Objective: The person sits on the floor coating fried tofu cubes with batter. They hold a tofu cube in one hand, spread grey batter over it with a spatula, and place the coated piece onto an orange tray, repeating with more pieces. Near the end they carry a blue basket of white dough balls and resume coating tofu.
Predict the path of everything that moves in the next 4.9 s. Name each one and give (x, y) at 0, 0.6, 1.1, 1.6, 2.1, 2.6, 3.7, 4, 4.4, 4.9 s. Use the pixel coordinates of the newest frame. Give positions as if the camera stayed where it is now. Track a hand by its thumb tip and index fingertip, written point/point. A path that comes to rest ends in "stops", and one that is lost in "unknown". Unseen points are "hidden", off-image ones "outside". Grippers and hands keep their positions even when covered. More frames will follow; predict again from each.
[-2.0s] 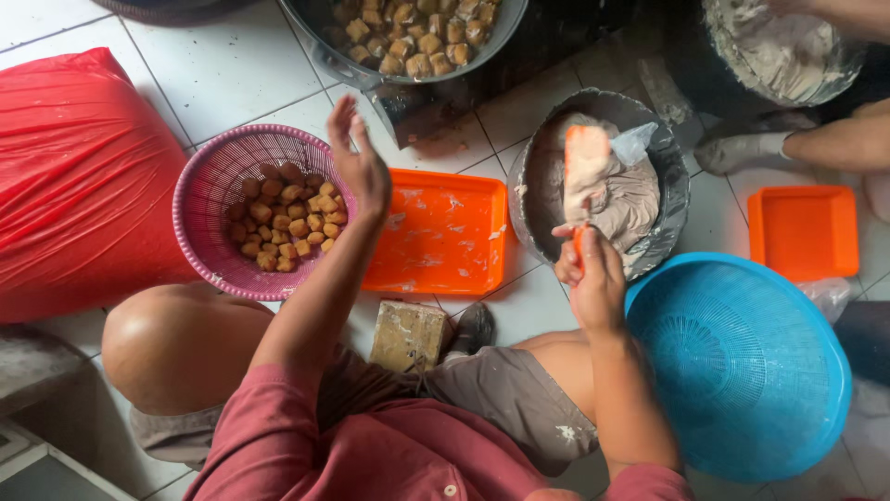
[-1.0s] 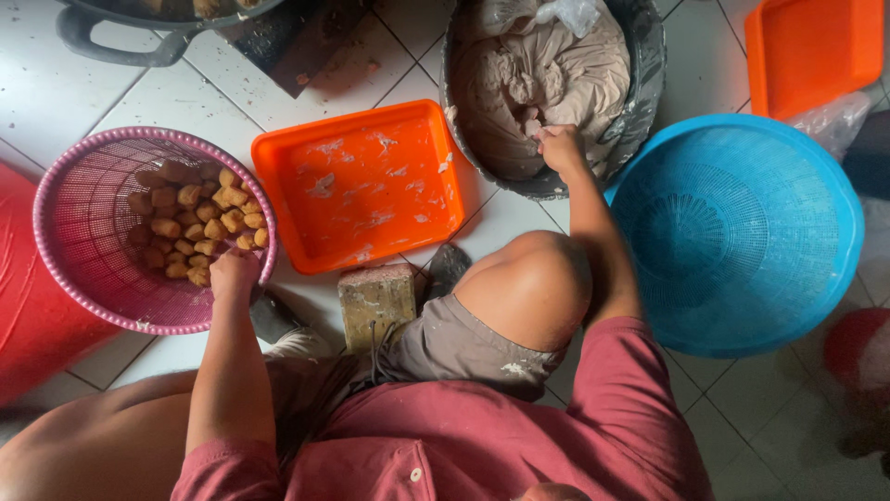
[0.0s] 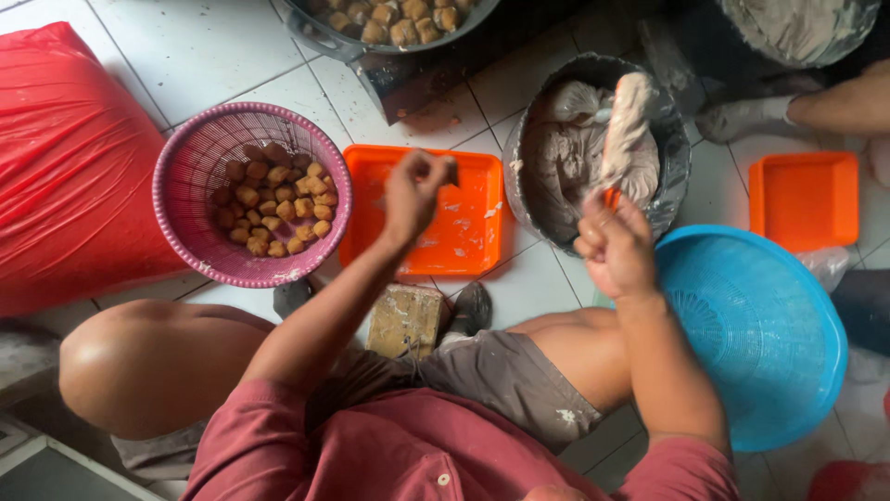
orange spatula: (622, 146) (592, 167) (569, 197) (564, 192) (543, 183) (541, 174) (623, 154) (618, 163) (583, 168) (590, 173)
fried tofu cube: (445, 170) (550, 236) (508, 179) (532, 175) (466, 139) (436, 137) hidden hidden hidden hidden
fried tofu cube: hidden hidden hidden hidden hidden hidden hidden (284, 224) (417, 160) (533, 226)
left hand: (448, 157)/(445, 173) (532, 226)/(533, 237) (496, 182)/(496, 190) (495, 184)/(512, 173) (484, 163)/(473, 132) (442, 158)/(439, 149) (319, 238)/(306, 231) (305, 226)/(296, 224) (414, 153)/(404, 150) (532, 228)/(537, 225)
right hand: (596, 202)/(602, 207) (567, 226)/(564, 230) (581, 229)/(552, 245) (581, 217)/(572, 210) (569, 214)/(578, 203) (559, 210)/(541, 210) (616, 198)/(591, 197) (608, 205)/(589, 212) (548, 228)/(551, 224) (538, 239)/(554, 227)

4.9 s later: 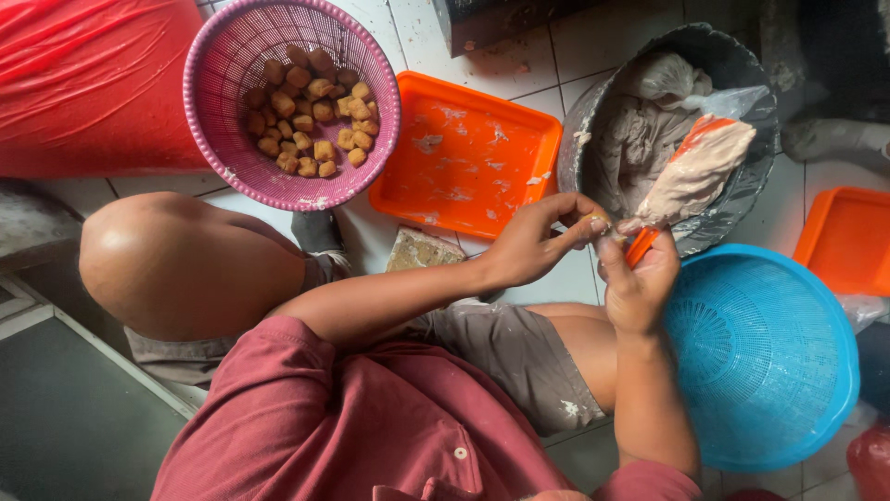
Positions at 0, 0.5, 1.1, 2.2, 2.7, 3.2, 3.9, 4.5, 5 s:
orange spatula: (684, 185) (693, 182) (622, 185) (595, 192) (627, 173) (768, 172) (636, 193) (667, 175) (734, 150)
fried tofu cube: (599, 225) (594, 219) (601, 203) (547, 120) (493, 129) hidden hidden hidden hidden
fried tofu cube: hidden hidden hidden hidden hidden hidden hidden (317, 150) (573, 165)
left hand: (598, 229)/(604, 225) (584, 218)/(592, 221) (583, 230)/(594, 185) (533, 122)/(549, 92) (511, 113)/(513, 120) (383, 24)/outside (349, 172)/(339, 169) (335, 158)/(329, 155) (582, 170)/(564, 157)
right hand: (600, 242)/(622, 233) (619, 231)/(626, 226) (622, 229)/(607, 212) (614, 224)/(618, 215) (630, 219)/(604, 219) (748, 230)/(706, 220) (637, 198)/(631, 199) (668, 205)/(652, 195) (666, 215)/(673, 212)

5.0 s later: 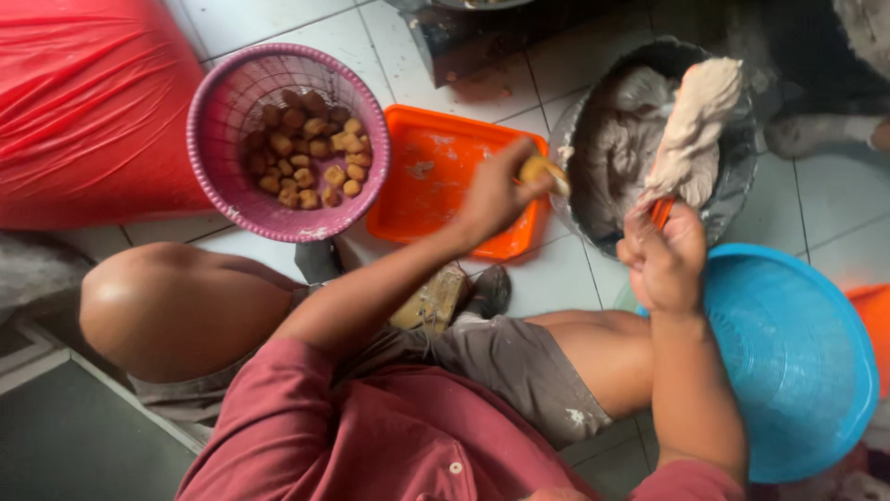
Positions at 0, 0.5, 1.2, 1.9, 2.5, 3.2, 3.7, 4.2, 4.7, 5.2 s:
orange spatula: (688, 146) (636, 157) (606, 166) (585, 199) (642, 171) (692, 167) (683, 173) (643, 183) (655, 180) (608, 186)
fried tofu cube: (542, 174) (562, 189) (568, 171) (534, 131) (472, 127) hidden hidden hidden hidden hidden
fried tofu cube: hidden hidden hidden hidden hidden hidden (329, 113) (583, 223) (586, 233) (550, 174)
left hand: (551, 178)/(533, 167) (560, 183)/(562, 187) (555, 212)/(567, 139) (520, 137)/(532, 107) (479, 113)/(485, 124) (358, 188)/(312, 162) (333, 100)/(329, 95) (585, 235)/(595, 199) (565, 217)/(572, 217) (557, 180)/(549, 178)
right hand: (633, 213)/(640, 210) (597, 220)/(598, 219) (620, 213)/(620, 200) (607, 237)/(620, 225) (651, 221)/(611, 228) (667, 227)/(645, 230) (646, 228)/(628, 235) (587, 244)/(588, 234) (606, 242)/(599, 240) (607, 232)/(580, 237)

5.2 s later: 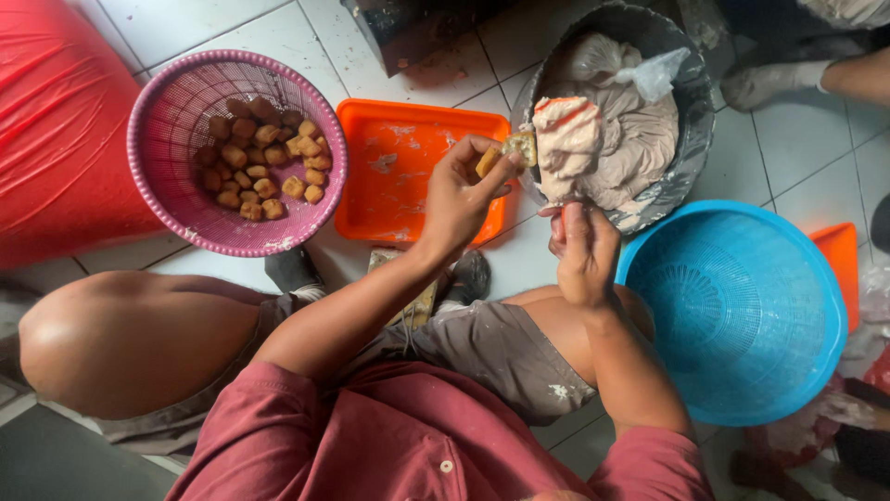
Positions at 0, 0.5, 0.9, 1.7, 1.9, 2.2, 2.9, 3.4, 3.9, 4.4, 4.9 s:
orange spatula: (565, 160) (575, 154) (561, 171) (654, 127) (733, 135) (616, 190) (585, 137) (646, 136) (591, 120) (604, 126) (537, 160)
fried tofu cube: hidden hidden hidden hidden hidden hidden hidden (278, 179) (505, 172) (536, 217) (485, 142)
left hand: (513, 160)/(506, 158) (510, 194)/(523, 130) (508, 177)/(509, 130) (390, 6)/outside (309, 119)/(311, 127) (318, 210)/(293, 200) (325, 201)/(301, 198) (287, 163)/(283, 171) (504, 168)/(505, 157) (537, 215)/(548, 203) (493, 146)/(491, 128)
right hand: (569, 206)/(544, 214) (589, 198)/(589, 186) (582, 205)/(596, 193) (654, 187)/(617, 189) (727, 197)/(687, 192) (626, 210)/(619, 211) (593, 153)/(580, 149) (636, 166)/(632, 161) (544, 198)/(564, 188) (556, 203)/(571, 194) (564, 194)/(551, 210)

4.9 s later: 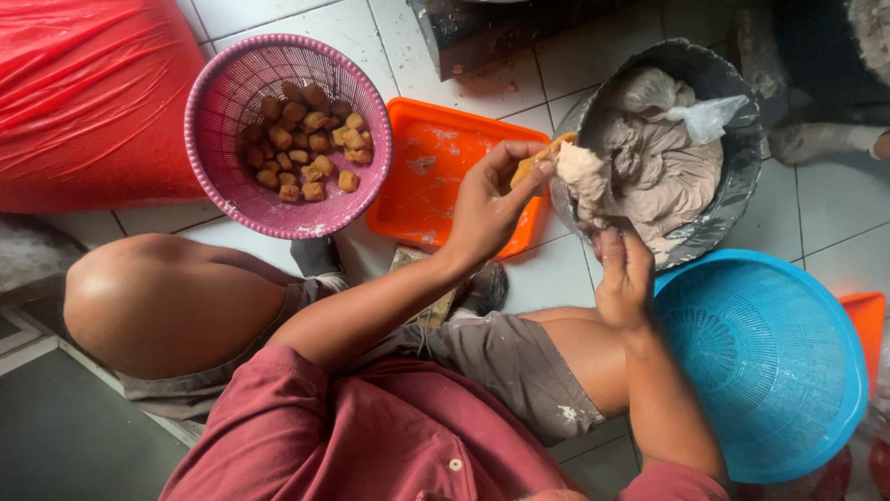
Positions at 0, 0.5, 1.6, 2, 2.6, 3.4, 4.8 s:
orange spatula: (587, 188) (624, 190) (695, 211) (719, 196) (632, 171) (648, 189) (657, 184)
fried tofu cube: (544, 164) (578, 178) (449, 208) (423, 214) stops
fried tofu cube: hidden hidden hidden hidden (576, 228) (581, 196) (437, 195)
left hand: (548, 168)/(547, 150) (559, 209)/(562, 153) (444, 184)/(443, 162) (330, 174)/(316, 159) (578, 225)/(570, 237) (559, 187)/(566, 193) (448, 197)/(441, 178)
right hand: (610, 226)/(593, 239) (636, 227)/(652, 220) (690, 239)/(665, 248) (695, 233)/(673, 240) (569, 248)/(593, 236) (644, 231)/(615, 246) (656, 229)/(637, 237)

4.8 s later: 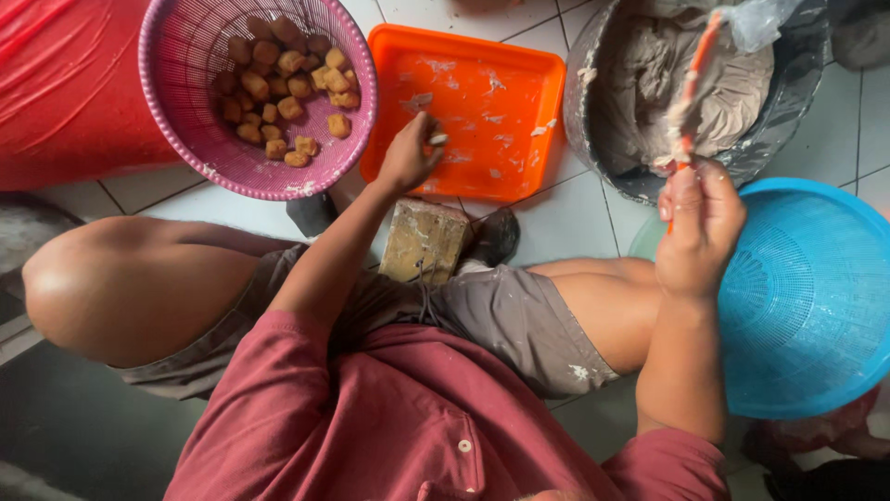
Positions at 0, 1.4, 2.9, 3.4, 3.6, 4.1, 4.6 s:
orange spatula: (690, 111) (658, 88) (653, 185) (782, 85) (760, 74) (768, 88) (733, 87)
fried tofu cube: (435, 138) (396, 164) stops
fried tofu cube: hidden hidden hidden (400, 41) (600, 102) (677, 147) (641, 176)
left hand: (447, 140)/(438, 118) (335, 146)/(310, 144) (326, 139)/(324, 137) (404, 34)/(401, 24) (597, 97)/(597, 82) (677, 127)/(676, 122) (620, 171)/(636, 170)
right hand: (686, 168)/(662, 178) (669, 112)/(659, 120) (654, 194)/(651, 207) (769, 117)/(752, 129) (721, 120)/(717, 129) (669, 152)/(681, 138) (658, 163)/(654, 169)

